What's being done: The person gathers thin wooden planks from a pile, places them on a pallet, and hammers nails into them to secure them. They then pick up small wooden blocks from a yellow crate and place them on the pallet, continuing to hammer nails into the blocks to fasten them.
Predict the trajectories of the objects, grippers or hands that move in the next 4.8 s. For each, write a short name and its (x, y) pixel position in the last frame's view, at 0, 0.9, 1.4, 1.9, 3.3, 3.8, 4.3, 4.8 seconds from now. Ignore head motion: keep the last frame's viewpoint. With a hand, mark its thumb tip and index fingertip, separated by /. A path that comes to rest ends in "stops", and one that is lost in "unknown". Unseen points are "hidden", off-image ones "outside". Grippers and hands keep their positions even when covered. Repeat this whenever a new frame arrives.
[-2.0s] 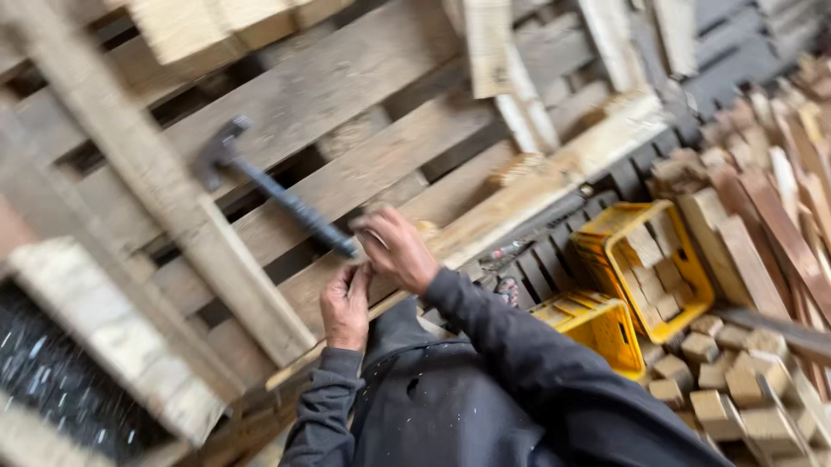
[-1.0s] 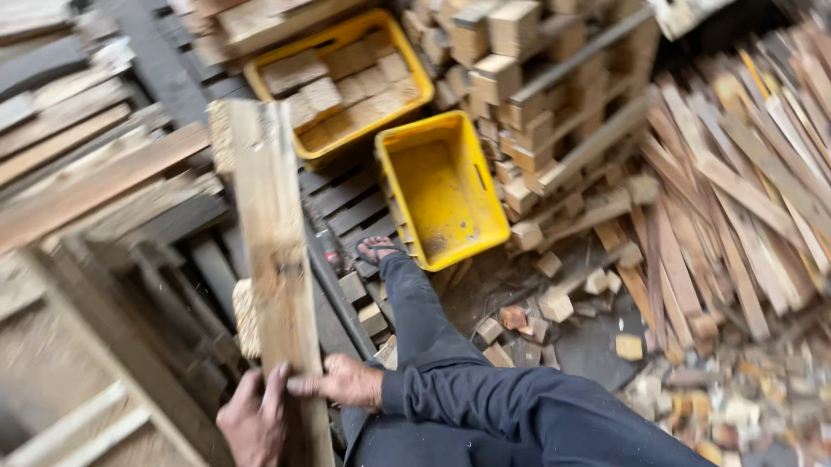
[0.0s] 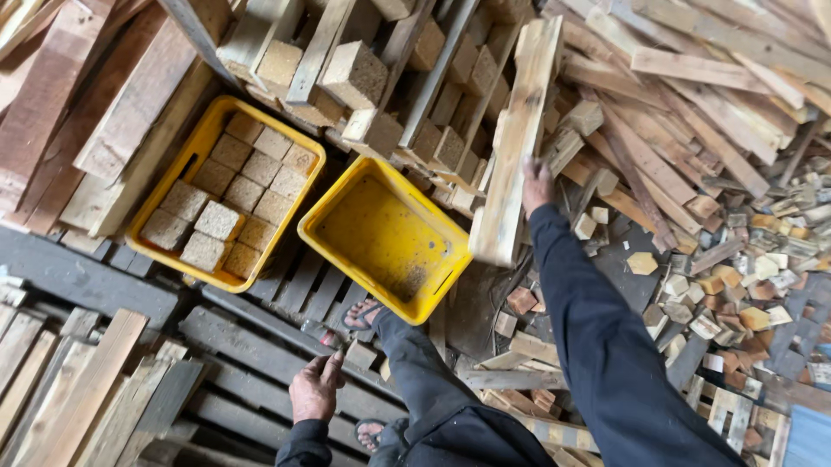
left hand: (343, 346)/(341, 353) outside outside outside outside outside outside outside
right hand: (516, 140)/(514, 150) outside outside outside outside outside outside outside

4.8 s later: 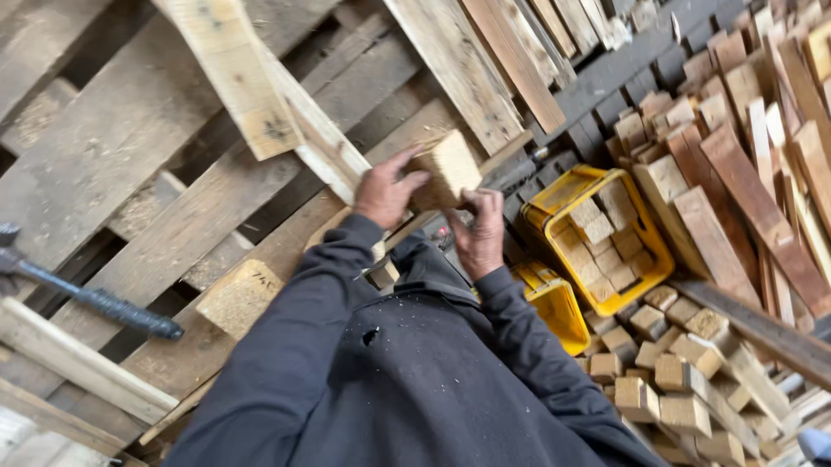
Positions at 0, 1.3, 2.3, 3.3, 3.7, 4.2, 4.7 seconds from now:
chipboard block: (241, 297) (241, 297) (248, 289) (253, 286) (259, 282) (247, 254) (247, 266)
chipboard block: (445, 169) (465, 164) (441, 149) stops
left hand: (438, 168)/(426, 132) (455, 140)/(435, 130) (267, 293)/(272, 285) (230, 287)/(204, 268) (243, 301)/(256, 293) (238, 269)/(244, 245) (237, 287)/(244, 253)
right hand: (443, 203)/(462, 181) (479, 173)/(485, 143) (350, 248)/(363, 211) (349, 262)/(360, 209) (288, 280)/(290, 238) (264, 222)/(257, 207) (263, 232)/(260, 216)

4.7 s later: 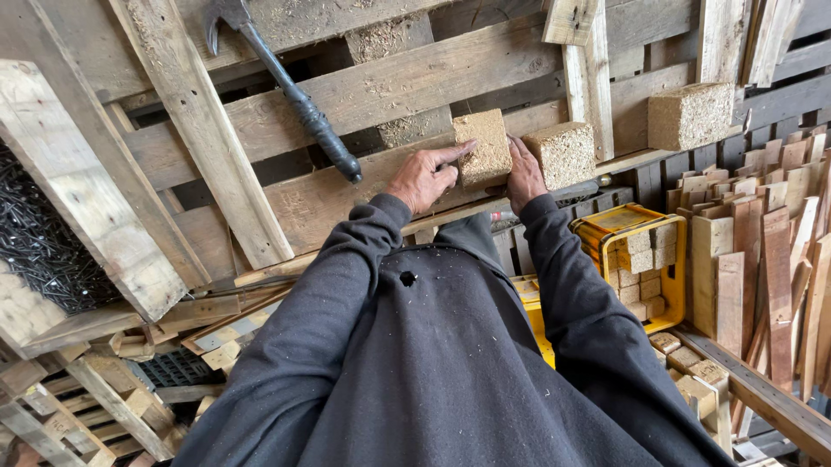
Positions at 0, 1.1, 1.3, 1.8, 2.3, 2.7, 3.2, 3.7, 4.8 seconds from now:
chipboard block: (480, 147) (482, 161) (482, 167) (449, 187) (446, 192) (467, 188) (464, 183) (463, 182) (477, 186)
left hand: (463, 162)/(483, 134) (463, 180)/(464, 138) (439, 180)/(448, 147) (475, 225)/(437, 155) (453, 229)/(404, 172) (479, 237)/(450, 168) (434, 220)/(431, 211) (462, 235)/(454, 211) (453, 190)/(448, 191)
right hand: (504, 124)/(488, 111) (491, 207)/(509, 157) (465, 234)/(459, 206) (447, 281)/(435, 271) (568, 268)/(552, 271) (736, 365)/(682, 359) (491, 196)/(502, 169) (485, 186)/(497, 138) (491, 205)/(496, 186)

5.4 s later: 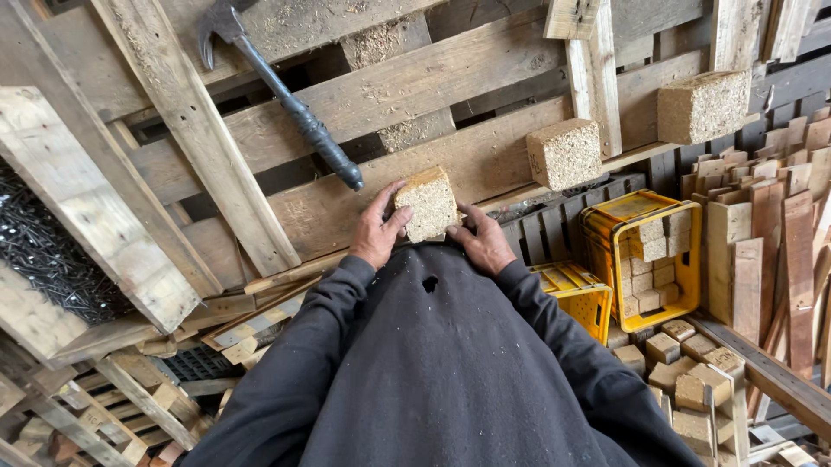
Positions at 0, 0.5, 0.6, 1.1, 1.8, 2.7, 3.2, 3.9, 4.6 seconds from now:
thin pale plank with nail holes: (573, 18) (573, 18) outside outside (625, 96) (561, 188) (569, 174) stops
left hand: (419, 204)/(410, 173) (350, 175)/(358, 182) (360, 161)/(366, 164) (522, 52)/(533, 69) (615, 149)/(579, 91) (516, 231)/(490, 184) (515, 189)/(484, 167) (513, 223)/(494, 171) (643, 192)/(642, 120)
right hand: (446, 223)/(453, 194) (548, 80)/(570, 51) outside (687, 33)/(595, 24) (453, 231)/(439, 226) (695, 159)/(693, 152) (700, 97)/(702, 110) (690, 152)/(695, 143) (705, 150)/(706, 139)

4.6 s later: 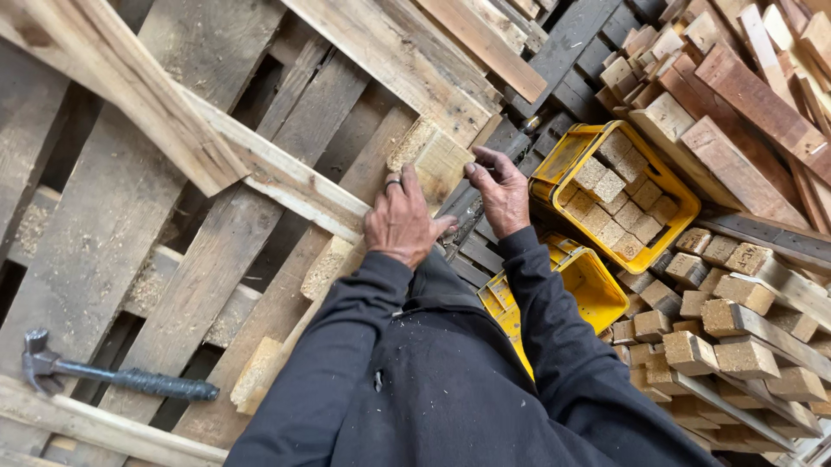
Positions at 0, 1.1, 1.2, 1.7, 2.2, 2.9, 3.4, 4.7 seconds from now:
claw hammer with dark grip: (110, 376) (110, 376) (110, 376) (110, 376) (110, 376) (58, 366) (391, 304) (507, 236)
thin pale plank with nail holes: (357, 259) (353, 260) (352, 261) (347, 265) (334, 258) stops
small bunch of nails: hidden hidden hidden hidden (170, 333) (70, 444) (254, 380) (433, 154)
left hand: (451, 219)/(397, 166) (450, 196)/(417, 173) (451, 194)/(416, 172) (432, 160)/(407, 143) (154, 334)/(144, 325) (53, 442)/(56, 431) (238, 380)/(253, 360) (448, 152)/(443, 144)
right hand: (465, 159)/(469, 140) (462, 159)/(462, 143) (462, 158)/(462, 141) (479, 139)/(480, 120) (214, 240)/(201, 232) (125, 366)/(134, 341) (422, 340)/(424, 333) (494, 279)/(490, 277)

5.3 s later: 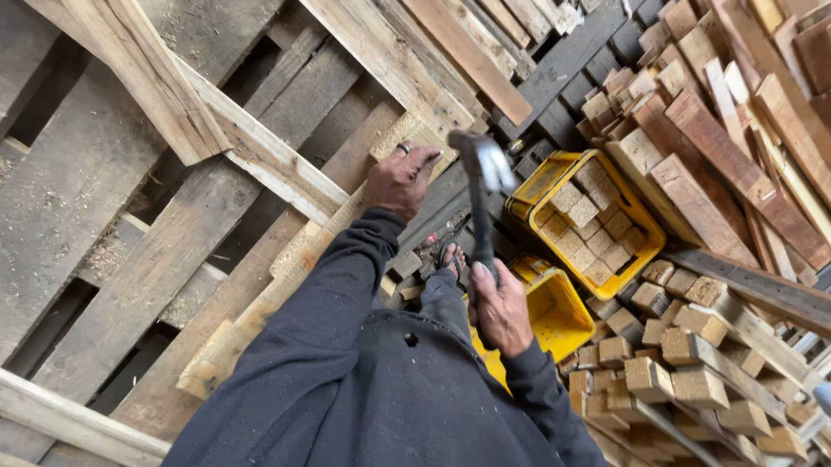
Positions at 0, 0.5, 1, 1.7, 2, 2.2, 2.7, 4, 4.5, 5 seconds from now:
claw hammer with dark grip: (482, 231) (488, 225) (503, 255) (469, 251) (467, 236) (468, 232) (464, 224) (494, 251) (478, 246) (483, 204)
left hand: (437, 154)/(438, 140) (404, 145)/(401, 135) (416, 200)/(364, 145) (411, 194)/(371, 173) (415, 194)/(376, 171) (416, 197)/(375, 172) (420, 194)/(381, 168) (418, 196)/(372, 154) stops
right hand: (479, 268)/(473, 276) (486, 256)/(481, 269) (486, 297)/(474, 309) (452, 291)/(444, 306) (451, 271)/(447, 285) (452, 267)/(446, 275) (450, 261)/(447, 271) (476, 277)/(456, 294) (471, 262)/(446, 283) (484, 221)/(459, 245)

